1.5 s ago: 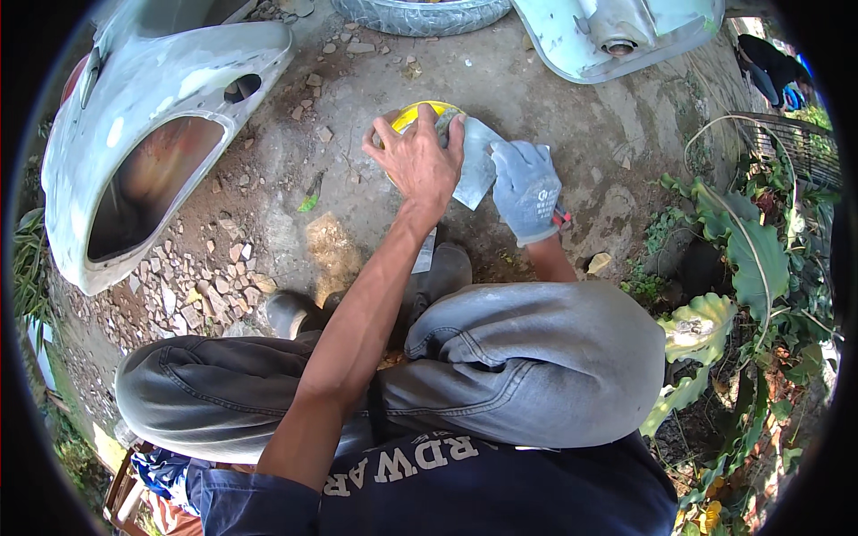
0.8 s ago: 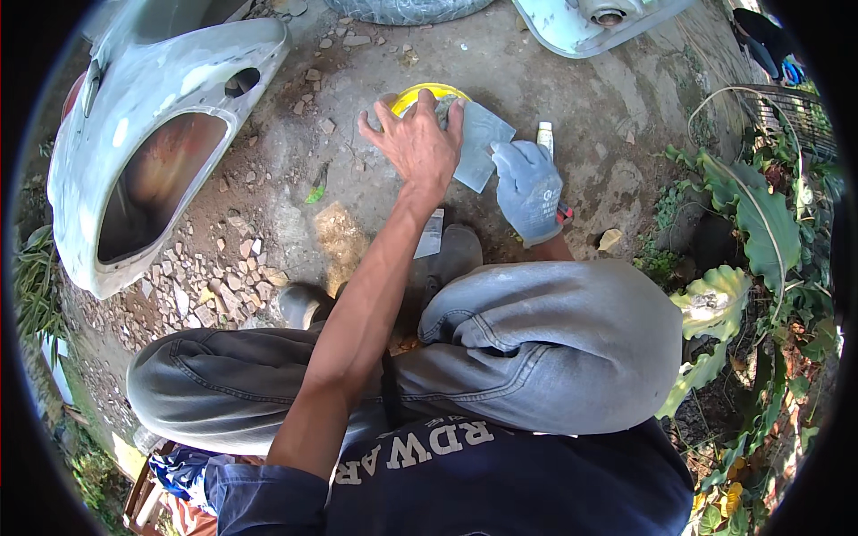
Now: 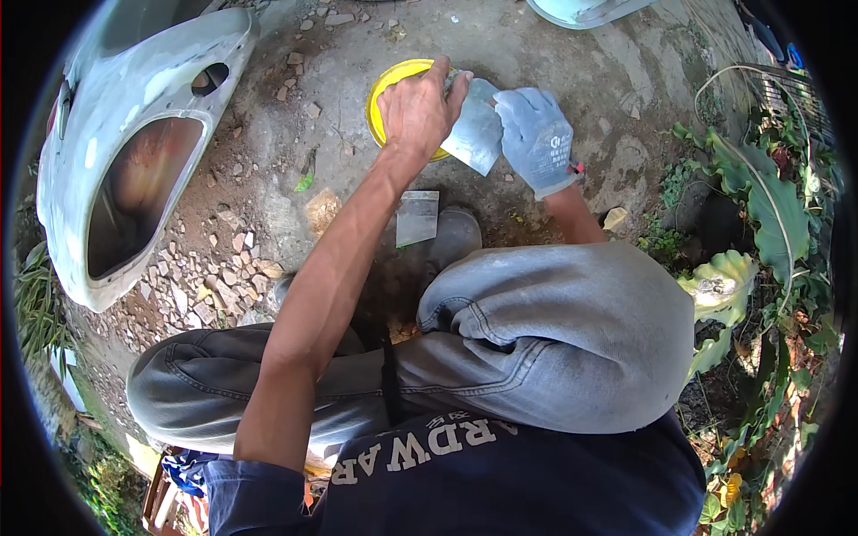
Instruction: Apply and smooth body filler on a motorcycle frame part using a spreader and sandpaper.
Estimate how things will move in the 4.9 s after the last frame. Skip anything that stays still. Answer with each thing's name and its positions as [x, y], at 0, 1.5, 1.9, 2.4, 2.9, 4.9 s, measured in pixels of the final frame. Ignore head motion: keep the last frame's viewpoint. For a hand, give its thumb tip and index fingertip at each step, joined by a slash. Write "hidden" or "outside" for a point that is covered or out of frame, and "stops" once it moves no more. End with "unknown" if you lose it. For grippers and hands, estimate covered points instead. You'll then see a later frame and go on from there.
large metal spreader plate: [472, 127] [476, 120] [459, 120] [453, 116] [448, 121] [464, 118]
red utility knife: [576, 167] [572, 172] [522, 137] [567, 155] [556, 183] [521, 165]
left hand: [473, 79]/[443, 77] [470, 74]/[449, 76] [484, 80]/[471, 64] [489, 77]/[480, 66] [478, 81]/[473, 70] [488, 73]/[482, 68]
right hand: [507, 111]/[502, 104] [508, 112]/[501, 103] [530, 142]/[524, 129] [489, 112]/[483, 100] [482, 139]/[470, 123] [514, 136]/[511, 123]

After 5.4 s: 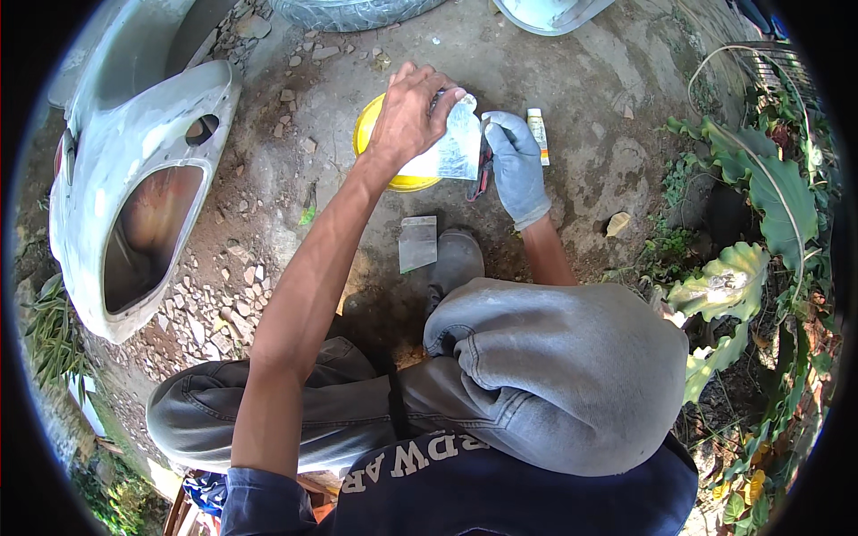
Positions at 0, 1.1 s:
large metal spreader plate: [449, 143] [441, 120]
red utility knife: [483, 169] [497, 220]
left hand: [459, 94]/[450, 90] [435, 118]/[401, 108]
right hand: [490, 129]/[485, 119] [523, 173]/[521, 165]

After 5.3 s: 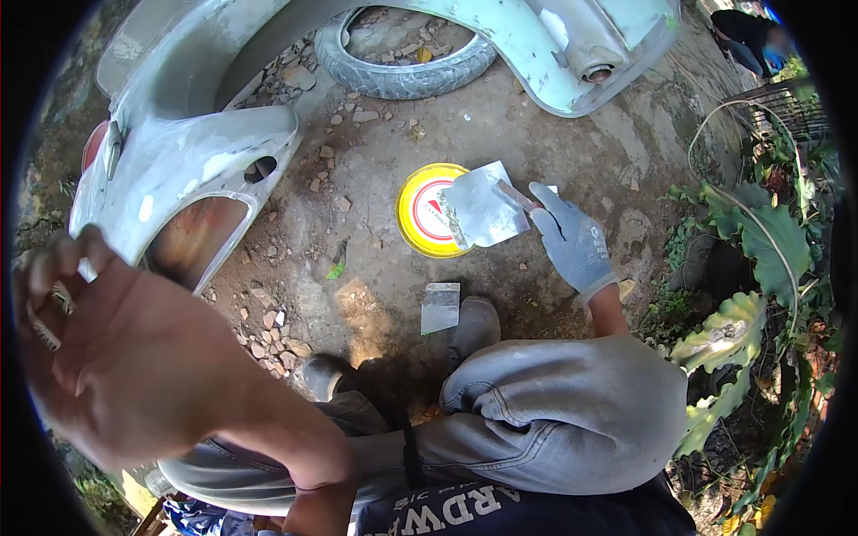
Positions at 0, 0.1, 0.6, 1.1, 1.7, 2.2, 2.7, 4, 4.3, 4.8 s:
large metal spreader plate: [483, 206] [501, 210] [492, 208] [493, 208] [498, 206] [494, 212] [500, 212] [489, 214] [487, 224] [470, 233]
red utility knife: [526, 204] [528, 203] [505, 208] [497, 222] [505, 232] [522, 194] [509, 239] [587, 275] [542, 246] [529, 234]
left hand: [46, 342]/[39, 276] [346, 150]/[354, 140] [482, 239]/[457, 189] [488, 260]/[458, 192] [501, 261]/[461, 198] [476, 183]/[463, 166] [491, 178]/[482, 167] [502, 173]/[503, 165] [482, 174]/[462, 178] [441, 190]/[428, 201]
right hand: [540, 213]/[538, 189] [548, 213]/[541, 191] [526, 226]/[518, 205] [520, 240]/[514, 214] [527, 256]/[516, 224] [538, 205]/[528, 185] [534, 253]/[519, 226] [533, 275]/[515, 248] [552, 258]/[552, 241] [531, 245]/[536, 231]

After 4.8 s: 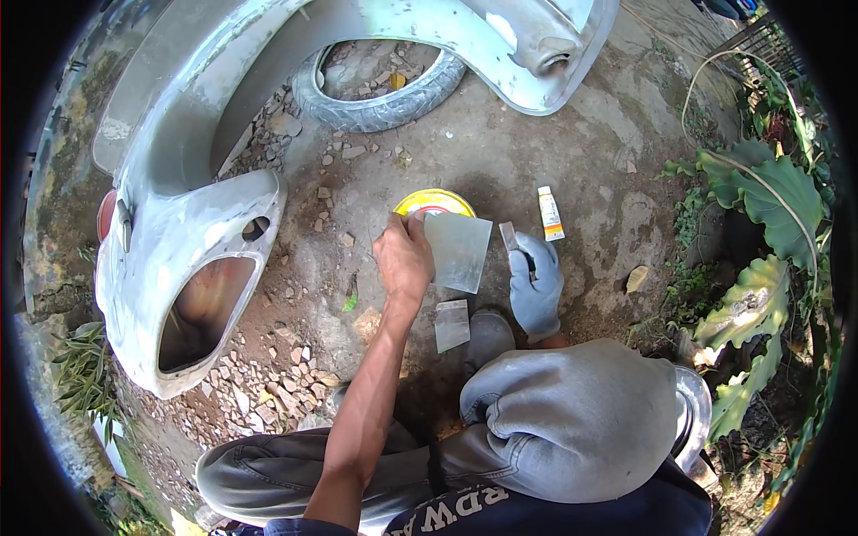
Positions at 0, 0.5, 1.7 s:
large metal spreader plate: [454, 252] [453, 227] [451, 243]
red utility knife: [511, 241] [493, 254] [522, 233]
left hand: [417, 215]/[408, 229] [430, 225]/[411, 237] [435, 248]/[402, 254]
right hand: [515, 252]/[518, 237] [504, 269]/[502, 253] [529, 248]/[530, 230]

